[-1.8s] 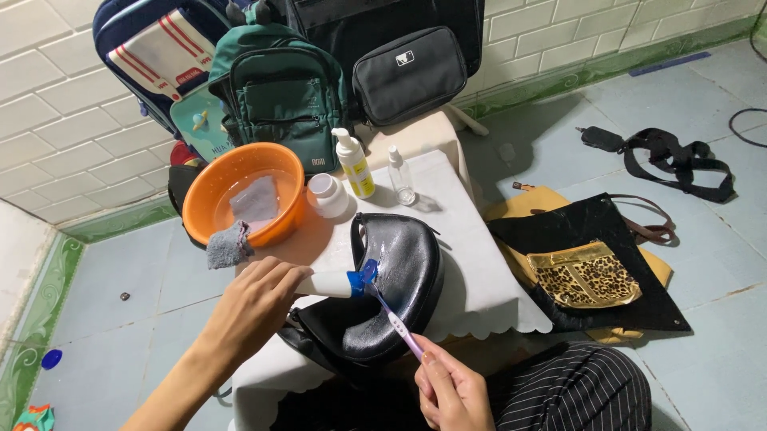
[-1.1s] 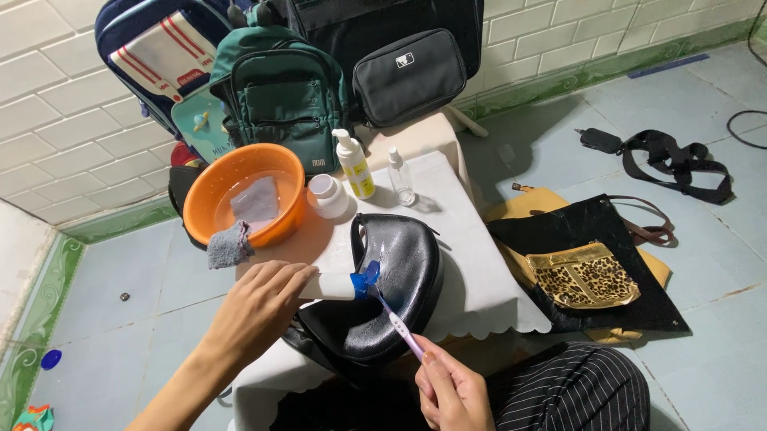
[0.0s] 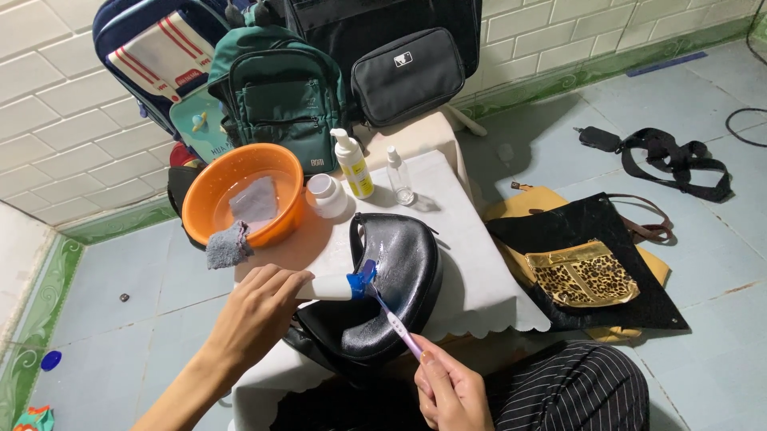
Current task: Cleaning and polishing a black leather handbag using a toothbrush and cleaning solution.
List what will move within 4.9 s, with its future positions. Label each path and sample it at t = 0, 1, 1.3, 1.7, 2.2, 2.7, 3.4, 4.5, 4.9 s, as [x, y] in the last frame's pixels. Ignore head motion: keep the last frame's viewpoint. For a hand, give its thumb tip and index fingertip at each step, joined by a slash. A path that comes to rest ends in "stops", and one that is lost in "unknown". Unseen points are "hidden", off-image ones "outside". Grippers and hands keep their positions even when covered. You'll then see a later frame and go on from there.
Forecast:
purple and white toothbrush: [398, 326] [396, 328] [396, 328] [402, 326] [440, 274] [422, 311] [413, 304] [425, 284] [401, 316]
white bottle with blue flip cap: [314, 286] [314, 290] [313, 290] [304, 282] [309, 229] [404, 153] [431, 138] [427, 148] [421, 149]
left hand: [295, 294]/[306, 272] [296, 294]/[305, 281] [293, 294]/[303, 282] [289, 294]/[294, 273] [321, 233]/[299, 202] [418, 121]/[393, 105] [448, 125]/[424, 96] [438, 151]/[429, 100] [348, 254]/[325, 207]
right hand: [425, 361]/[409, 339] [422, 362]/[406, 341] [422, 364]/[406, 342] [434, 362]/[416, 338] [460, 316]/[440, 283] [453, 326]/[442, 314] [441, 329]/[423, 303] [448, 316]/[428, 307] [439, 316]/[411, 299]

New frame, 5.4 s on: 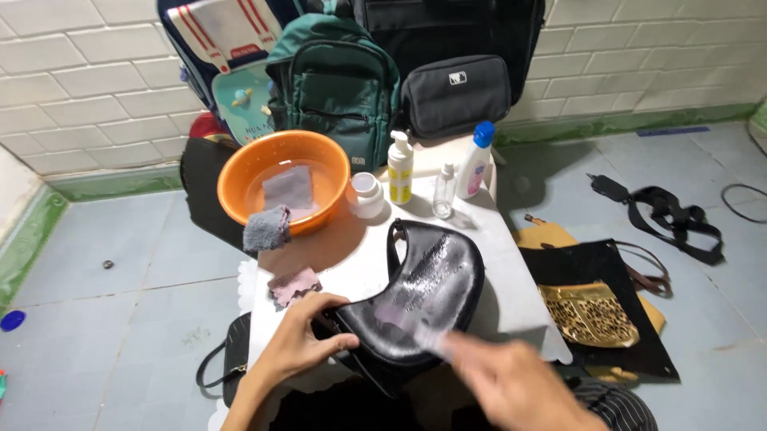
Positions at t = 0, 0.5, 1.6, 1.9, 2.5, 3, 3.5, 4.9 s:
purple and white toothbrush: [429, 340] [411, 331] [408, 366] [412, 363] [445, 334] [443, 326] [462, 318] [450, 333]
left hand: [361, 345]/[350, 307] [361, 344]/[343, 313] [361, 346]/[342, 313] [364, 345]/[340, 314] [371, 348]/[342, 313] [370, 349]/[341, 311] [373, 357]/[338, 309] [374, 356]/[341, 311]
right hand: [470, 367]/[449, 338] [434, 370]/[423, 344] [447, 394]/[427, 354] [452, 392]/[435, 360] [467, 372]/[457, 354] [456, 368]/[440, 342] [472, 366]/[455, 338] [464, 377]/[449, 345]

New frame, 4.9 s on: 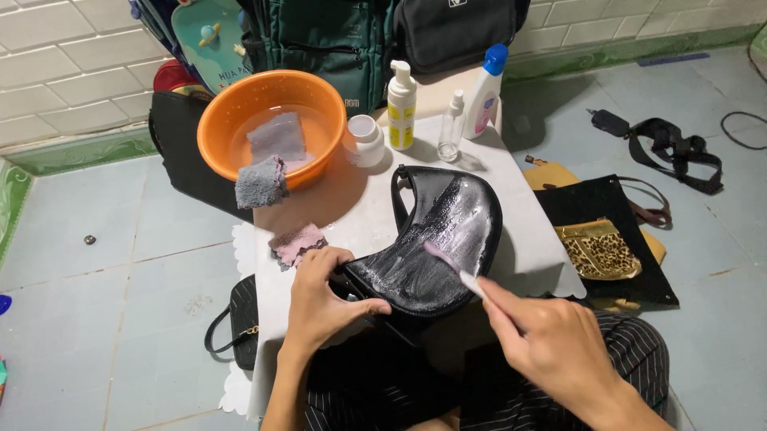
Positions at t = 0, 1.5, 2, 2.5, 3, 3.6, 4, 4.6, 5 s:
purple and white toothbrush: [471, 283] [463, 236] [459, 205] [456, 187] [474, 211] [506, 214] [510, 279] [504, 211] [495, 213]
right hand: [488, 326]/[470, 295] [493, 252]/[475, 236] [484, 226]/[466, 212] [477, 202]/[463, 186] [503, 224]/[482, 206] [528, 244]/[504, 231] [559, 298]/[530, 270] [534, 241]/[511, 214] [530, 232]/[513, 205]

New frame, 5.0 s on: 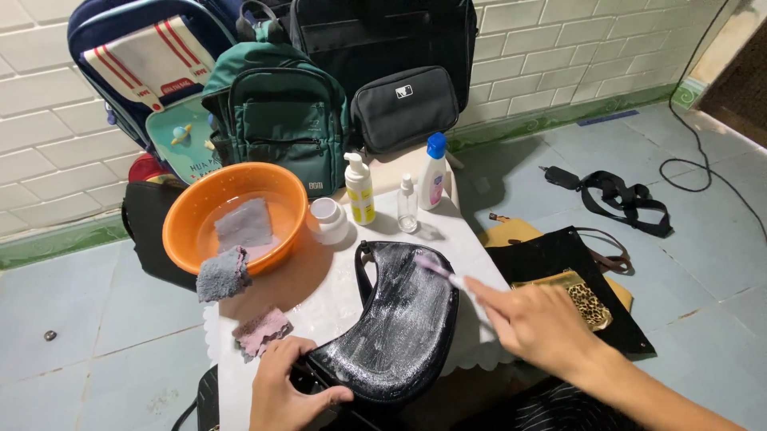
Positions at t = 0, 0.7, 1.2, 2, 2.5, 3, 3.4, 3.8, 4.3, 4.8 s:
purple and white toothbrush: [459, 284] [438, 306] [427, 315] [492, 312] [449, 326] [408, 350] [437, 421] [384, 410] [370, 397] [362, 381]
right hand: [493, 300]/[475, 275] [470, 308]/[445, 291] [460, 327]/[440, 313] [533, 348]/[504, 324] [471, 374]/[434, 338] [438, 394]/[410, 364] outside/[453, 415] outside/[404, 401] outside/[388, 384] [403, 417]/[380, 378]

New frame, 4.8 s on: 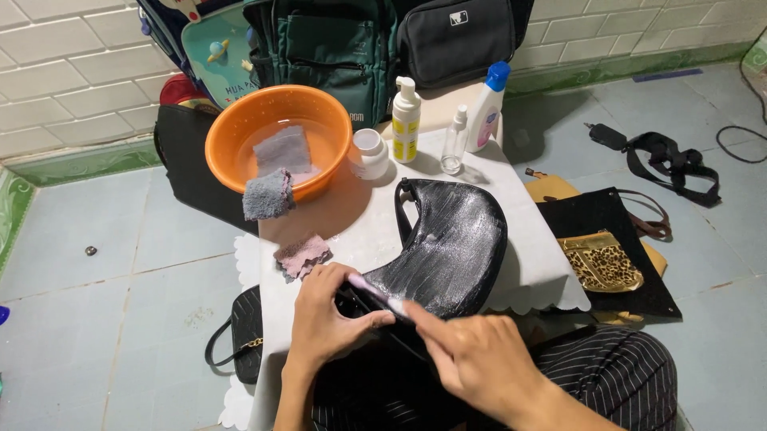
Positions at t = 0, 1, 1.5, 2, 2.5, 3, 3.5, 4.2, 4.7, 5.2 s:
purple and white toothbrush: [397, 305] [455, 350] [475, 351] [518, 316] [498, 276] [450, 281] [413, 314] [493, 294] [494, 296] [485, 272]
left hand: [394, 322]/[360, 285] [398, 320]/[356, 281] [450, 344]/[390, 251] [445, 333]/[379, 250] [442, 332]/[368, 248] [438, 334]/[363, 249] [435, 334]/[366, 251] [424, 337]/[380, 258] [414, 348]/[362, 267] [425, 353]/[377, 277]
right hand: [435, 341]/[415, 303] [506, 373]/[475, 327] [527, 382]/[503, 339] [555, 379]/[527, 336] [519, 330]/[487, 291] [479, 317]/[462, 288] [455, 336]/[427, 300] [528, 318]/[507, 297] [527, 323]/[504, 301] [523, 302]/[495, 275]

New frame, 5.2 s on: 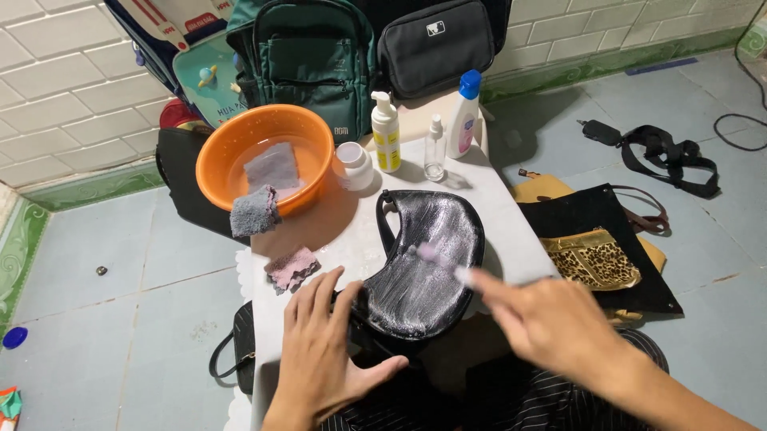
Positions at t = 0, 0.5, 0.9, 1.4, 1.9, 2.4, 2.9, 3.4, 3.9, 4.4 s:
purple and white toothbrush: [464, 275] [487, 297] [450, 284] [446, 223] [428, 207] [424, 201] [451, 215] [442, 209] [451, 224] [462, 246]
black leather crescent handbag: [424, 265] [411, 267] stops
left hand: [407, 359]/[358, 286] [413, 346]/[349, 286] [399, 349]/[347, 292] [398, 348]/[345, 295] stops
right hand: [501, 302]/[474, 277] [535, 321]/[503, 294] [491, 303]/[463, 282] [471, 245]/[450, 237] [451, 226]/[436, 208] [449, 221]/[433, 202] [475, 238]/[458, 225] [464, 229]/[450, 214] [481, 241]/[462, 225] [497, 261]/[474, 240]

